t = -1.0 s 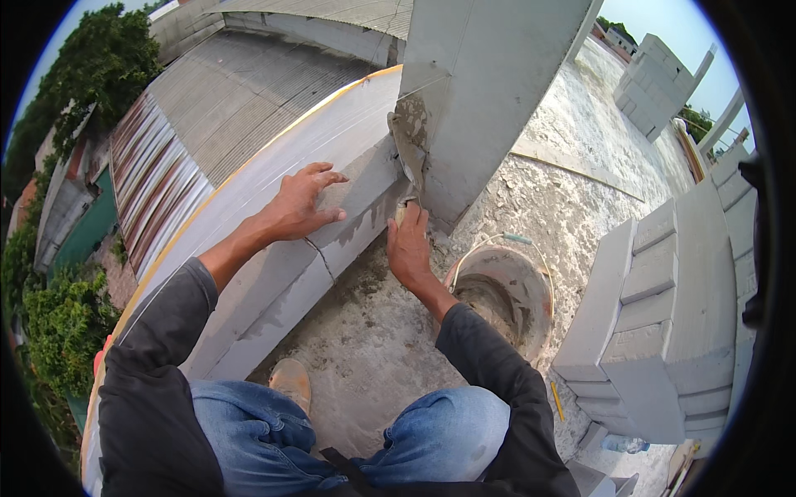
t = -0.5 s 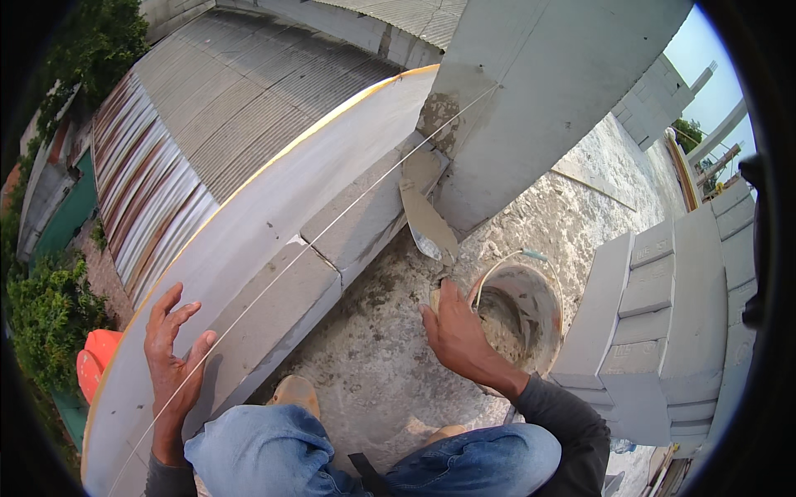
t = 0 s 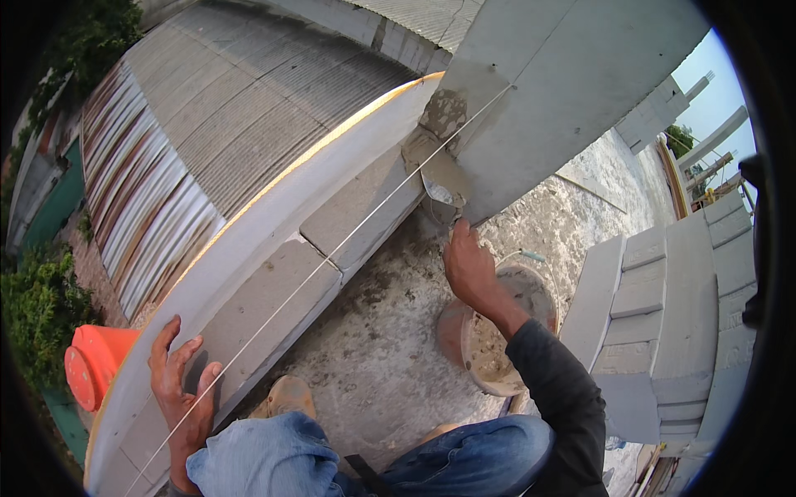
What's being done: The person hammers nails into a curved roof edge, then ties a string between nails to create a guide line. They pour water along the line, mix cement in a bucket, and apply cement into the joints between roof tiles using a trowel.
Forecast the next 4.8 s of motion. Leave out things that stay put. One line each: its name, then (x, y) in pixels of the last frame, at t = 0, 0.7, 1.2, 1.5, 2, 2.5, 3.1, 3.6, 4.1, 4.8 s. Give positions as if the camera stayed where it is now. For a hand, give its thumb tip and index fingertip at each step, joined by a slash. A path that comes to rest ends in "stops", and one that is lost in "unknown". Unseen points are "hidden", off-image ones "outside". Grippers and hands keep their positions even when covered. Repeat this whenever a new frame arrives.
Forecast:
steel trowel with wooden handle: (448, 193) (443, 184) (415, 252) (431, 255) (461, 241) (454, 177) (465, 137) (454, 107) (459, 149) (457, 250)
left hand: (215, 370)/(196, 343) (220, 368)/(201, 344) (216, 366)/(199, 342) (217, 367)/(201, 344) (215, 366)/(200, 346) (214, 366)/(202, 350) (216, 368)/(202, 348) (214, 367)/(178, 315) stops
right hand: (451, 254)/(459, 240) (441, 243)/(456, 227) (407, 318)/(424, 298) (428, 334)/(424, 320) (477, 252)/(469, 278) (464, 171)/(464, 200) (504, 192)/(512, 182) (482, 135)/(479, 121) (497, 196)/(508, 182) (492, 250)/(487, 286)

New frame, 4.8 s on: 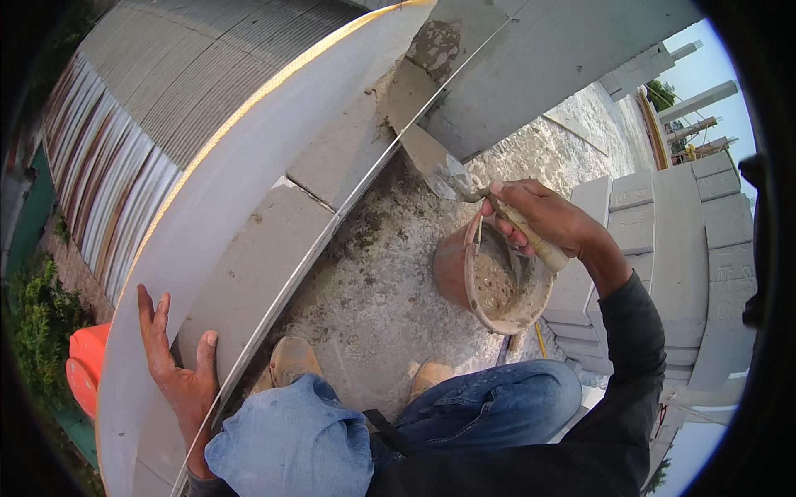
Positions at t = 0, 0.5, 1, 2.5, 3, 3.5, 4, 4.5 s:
steel trowel with wooden handle: (458, 184) (540, 282) (499, 303) (517, 301) (480, 123) (490, 88) (519, 80) (499, 56)
left hand: (205, 339)/(164, 296) (193, 325)/(160, 286) (189, 321)/(156, 285) (191, 324)/(156, 286) (207, 333)/(164, 295) (210, 340)/(170, 298) stops
right hand: (496, 184)/(490, 221) (566, 301)/(571, 284) (518, 308)/(516, 292) (526, 327)/(532, 319) (485, 169)/(482, 176) (489, 125)/(482, 143) (529, 108)/(515, 130) (508, 73)/(498, 99)

